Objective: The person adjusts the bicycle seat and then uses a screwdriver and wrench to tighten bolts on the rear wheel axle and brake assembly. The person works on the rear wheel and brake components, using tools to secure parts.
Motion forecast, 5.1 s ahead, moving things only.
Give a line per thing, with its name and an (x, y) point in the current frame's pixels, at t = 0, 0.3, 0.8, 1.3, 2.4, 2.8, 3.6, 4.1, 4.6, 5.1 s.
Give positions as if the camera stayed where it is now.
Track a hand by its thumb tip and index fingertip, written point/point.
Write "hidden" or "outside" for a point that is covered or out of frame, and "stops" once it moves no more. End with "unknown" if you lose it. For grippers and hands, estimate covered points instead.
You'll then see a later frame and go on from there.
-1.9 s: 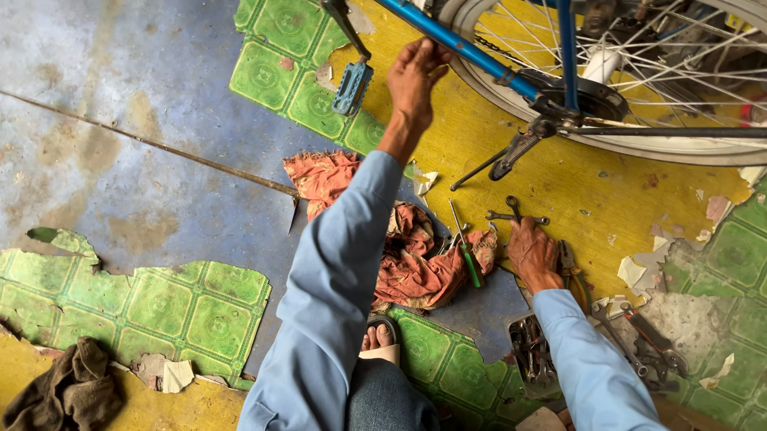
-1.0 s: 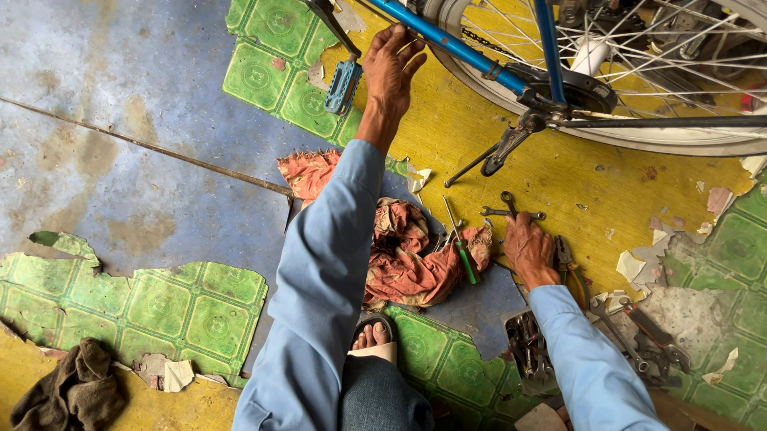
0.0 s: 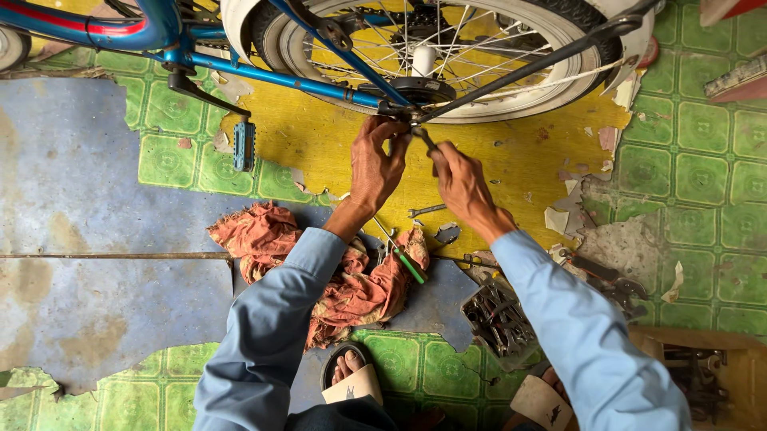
black combination wrench: (431, 145) (420, 137) (463, 163) (458, 201) (493, 200) hidden hidden hidden hidden hidden
small axle nut: hidden hidden hidden (412, 116) (411, 114) (410, 114) (411, 116) (414, 145) (440, 176) (463, 203)
black metal bicycle luggage rack: (617, 24) (617, 24) (617, 24) (617, 24) (617, 24) (617, 24) outside outside outside outside
left hand: (407, 134)/(405, 127) (407, 128)/(407, 118) (400, 149)/(401, 123) (417, 125)/(404, 130) (415, 120)/(404, 123) (411, 120)/(407, 124) (414, 122)/(411, 125) (417, 147)/(411, 149) (442, 188)/(433, 196) (325, 51)/(343, 60)
right hand: (437, 155)/(436, 161) (420, 140)/(416, 145) (453, 157)/(452, 159) (454, 202)/(462, 207) (486, 197)/(488, 194) (469, 144)/(467, 129) (445, 104)/(433, 100) (446, 102)/(432, 98) (446, 104)/(431, 102) (441, 131)/(440, 115)

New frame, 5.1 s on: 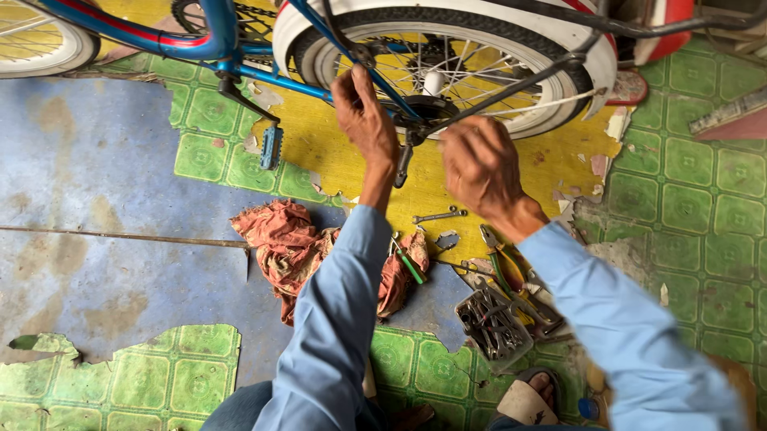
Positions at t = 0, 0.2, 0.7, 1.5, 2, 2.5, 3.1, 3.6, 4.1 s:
black metal bicycle luggage rack: (597, 29) (603, 22) (628, 31) (629, 25) (603, 45) stops
left hand: (355, 72)/(368, 80) (337, 63)/(375, 58) (379, 41)/(316, 29) (346, 51)/(384, 76) (336, 55)/(380, 66) (338, 51)/(344, 48) (316, 62)/(357, 70) unknown
right hand: (445, 143)/(446, 130) (441, 146)/(443, 120) (446, 136)/(448, 135) (446, 135)/(451, 140) (440, 167)/(435, 160) (509, 228)/(512, 224) (497, 229)/(500, 227) (534, 262)/(537, 262) (550, 302)/(555, 298)

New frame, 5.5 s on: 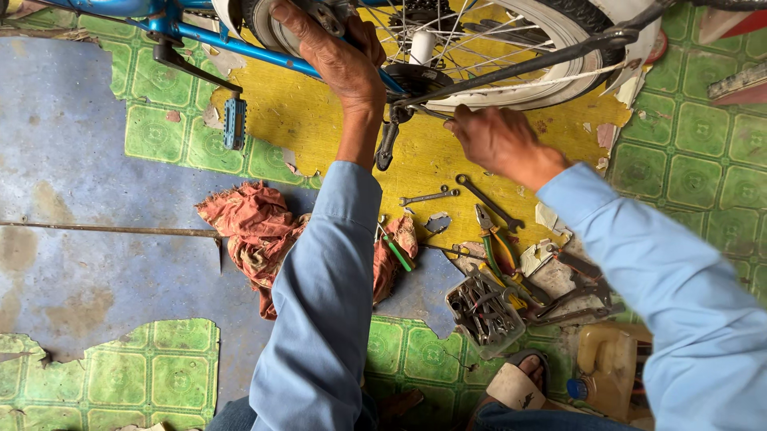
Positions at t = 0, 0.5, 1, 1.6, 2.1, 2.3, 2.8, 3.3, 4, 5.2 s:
silver wrench: (448, 117) (453, 119) (470, 114) (441, 134) (448, 125) (451, 119) (463, 160) (454, 179) (445, 196) (442, 134)
left hand: (279, 20)/(346, 32) (285, 21)/(349, 45) (289, 18)/(346, 23) (282, 20)/(351, 39) (284, 24)/(349, 45) (280, 17)/(348, 43) (229, 72)/(282, 59) (239, 68)/(286, 42) (215, 61)/(261, 44) (202, 29)/(192, 21)
right hand: (453, 126)/(468, 129) (463, 132)/(474, 125) (487, 124)/(499, 120) (437, 138)/(448, 144) (459, 135)/(458, 129) (465, 131)/(472, 122) (477, 169)/(483, 176) (464, 191)/(475, 197) (455, 207)/(466, 214) (449, 147)/(457, 158)

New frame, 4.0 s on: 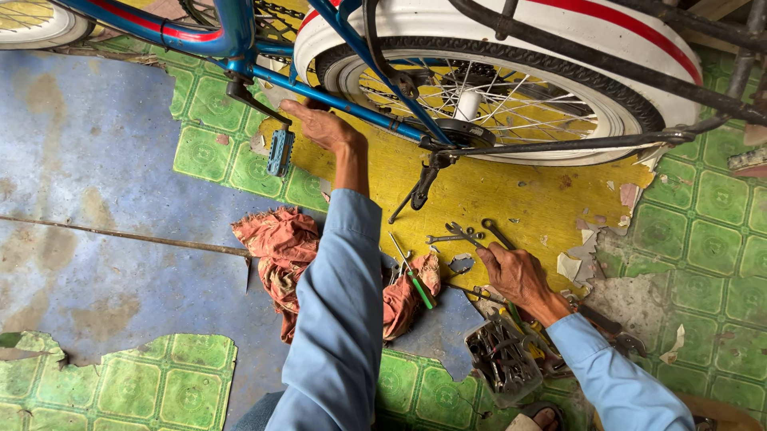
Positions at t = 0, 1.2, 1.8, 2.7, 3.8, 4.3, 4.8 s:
silver wrench: (475, 242) (479, 187) (472, 183) (479, 188) (490, 201) (485, 205) (489, 195)
left hand: (275, 99)/(316, 86) (268, 71)/(257, 60) (267, 71)/(261, 62) (266, 70)/(275, 59) (266, 76)/(267, 65) (274, 80)/(256, 72) (266, 83)/(260, 74)
right hand: (481, 252)/(491, 259) (481, 194)/(487, 205) (469, 190)/(473, 197) (479, 194)/(484, 200) (500, 213)/(512, 220) (494, 217)/(502, 224) (497, 205)/(506, 212)

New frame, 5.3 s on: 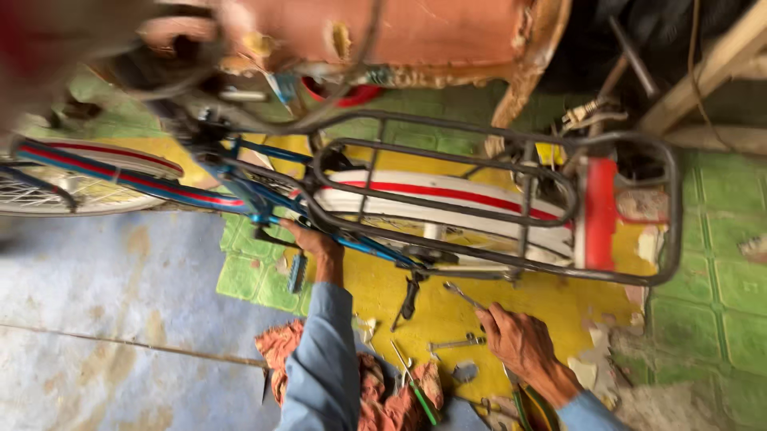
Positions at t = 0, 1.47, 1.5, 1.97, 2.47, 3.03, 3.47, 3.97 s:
silver wrench: (473, 303) (478, 320) (478, 319) (470, 306) (459, 288) (454, 293) (473, 296) (460, 289)
left hand: (275, 217)/(287, 203) (298, 252)/(317, 255) (296, 250)/(316, 253) (281, 214)/(296, 222) (274, 214)/(291, 208) (278, 216)/(312, 228) (278, 217)/(311, 229) (280, 216)/(309, 215)
right hand: (480, 314)/(491, 320) (490, 337)/(506, 349) (492, 333)/(509, 348) (484, 306)/(494, 313) (480, 297)/(460, 300) (450, 295)/(457, 297) (476, 303)/(490, 309) (467, 300)/(485, 292)

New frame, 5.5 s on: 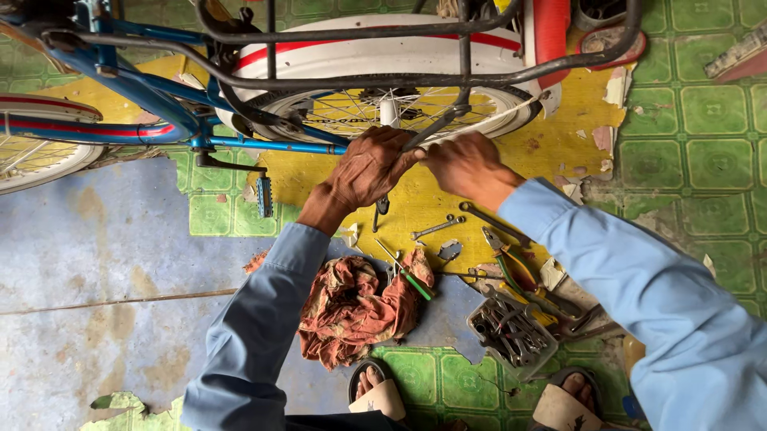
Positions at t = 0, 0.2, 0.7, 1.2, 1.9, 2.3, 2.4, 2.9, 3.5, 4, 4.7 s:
silver wrench: hidden (430, 163) (413, 171) (430, 164) (426, 155) (425, 155) (426, 155) (424, 159) (419, 165) (430, 159) (425, 155)
left hand: (423, 155)/(413, 150) (421, 157)/(411, 150) (378, 177)/(366, 146) (382, 173)/(373, 140) (395, 167)/(378, 137) (392, 165)/(377, 137) (391, 165)/(378, 137) (382, 159)/(378, 142) (384, 163)/(378, 144) (381, 166)/(377, 137) (386, 165)/(378, 133)
right hand: (428, 163)/(440, 160) (432, 163)/(443, 155) (411, 171)/(419, 174) (436, 171)/(455, 175) (443, 164)/(451, 165) (441, 162)/(450, 160) (438, 162)/(449, 159) (430, 164)/(449, 158) (415, 167)/(425, 169) (435, 166)/(456, 167) (430, 162)/(449, 161)

